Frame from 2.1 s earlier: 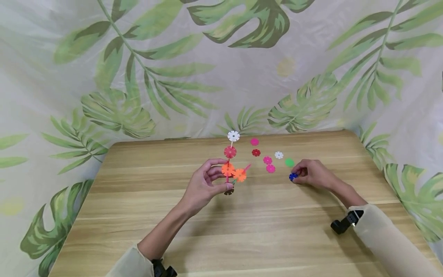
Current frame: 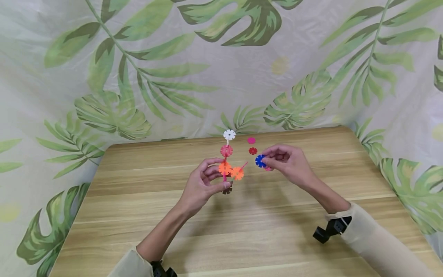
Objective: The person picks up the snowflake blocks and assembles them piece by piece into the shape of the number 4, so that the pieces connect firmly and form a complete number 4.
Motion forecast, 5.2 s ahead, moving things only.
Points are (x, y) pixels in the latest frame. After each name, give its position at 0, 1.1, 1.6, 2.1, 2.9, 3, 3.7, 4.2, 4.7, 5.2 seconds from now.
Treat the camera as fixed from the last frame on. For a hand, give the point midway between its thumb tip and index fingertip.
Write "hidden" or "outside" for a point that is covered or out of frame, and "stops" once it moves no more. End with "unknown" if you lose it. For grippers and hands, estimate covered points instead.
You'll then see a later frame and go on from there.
blue snowflake block: (261, 161) (252, 164) (252, 165) (251, 164) (248, 163) stops
right hand: (255, 158) (244, 160) (242, 161) (244, 156) (258, 161) (259, 163) (258, 167) (260, 166) (261, 164) (258, 160)

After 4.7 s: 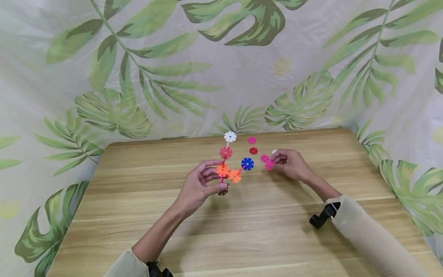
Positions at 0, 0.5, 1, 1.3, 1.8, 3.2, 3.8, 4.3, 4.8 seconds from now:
pink snowflake block: (269, 164) (266, 161) (263, 159) (263, 157) (260, 158) (260, 161) (257, 161) stops
right hand: (262, 164) (259, 160) (257, 158) (256, 157) (254, 158) (251, 161) (260, 156) (273, 154) (279, 159)

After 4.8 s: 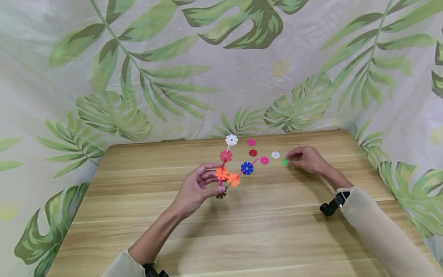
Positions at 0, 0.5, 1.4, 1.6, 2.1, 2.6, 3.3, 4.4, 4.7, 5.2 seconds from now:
green snowflake block: (286, 162) (286, 161) (286, 162) (284, 161) (278, 160) (273, 158) (266, 157) (263, 162) stops
right hand: (278, 160) (277, 161) (278, 160) (276, 159) (270, 158) (266, 156) (259, 155) (256, 160) stops

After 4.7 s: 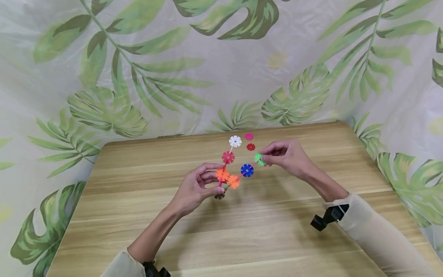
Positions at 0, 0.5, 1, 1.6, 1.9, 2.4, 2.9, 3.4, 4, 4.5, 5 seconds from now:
multicolored snowflake block assembly: (222, 175) (219, 171) (218, 169) (218, 171) (217, 170) (216, 168) (215, 168) (216, 172) (213, 173) (210, 172) (206, 170)
blue snowflake block: (247, 170) (246, 170) (245, 171) (243, 171) (241, 172) (239, 172) (239, 172) (240, 174) (239, 175) (235, 171) (231, 168)
pink snowflake block: (254, 164) (253, 165) (253, 167) (251, 168) (249, 169) (248, 168) (247, 168) (248, 169) (247, 170) (244, 167) (239, 163)
green snowflake block: (260, 159) (260, 160) (260, 163) (259, 164) (257, 164) (256, 164) (255, 164) (255, 165) (254, 166) (251, 163) (247, 159)
left hand: (216, 178) (213, 174) (212, 172) (212, 173) (213, 173) (215, 168) (212, 163) (218, 170) (219, 171) (216, 168) (211, 166)
right hand: (252, 157) (252, 157) (253, 161) (251, 161) (250, 161) (248, 161) (248, 161) (247, 162) (246, 161) (259, 148) (268, 146)

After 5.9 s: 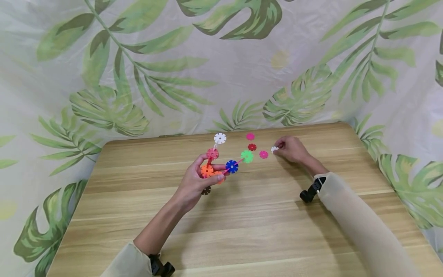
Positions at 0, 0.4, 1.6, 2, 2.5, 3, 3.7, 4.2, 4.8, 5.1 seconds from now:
multicolored snowflake block assembly: (207, 171) (208, 172) (213, 175) stops
blue snowflake block: (232, 166) (233, 168) (238, 177) (240, 179) stops
pink snowflake block: (240, 161) (241, 163) (248, 173) (249, 176) (251, 180) stops
green snowflake block: (247, 156) (248, 158) (257, 170) (258, 173) (260, 179) (261, 181) (259, 176) stops
white snowflake block: (275, 149) (275, 152) (245, 157) (242, 164) (241, 170) stops
left hand: (212, 165) (213, 166) (221, 172) stops
right hand: (266, 150) (267, 150) (240, 154) (236, 159) (235, 165) (233, 171) (231, 178) stops

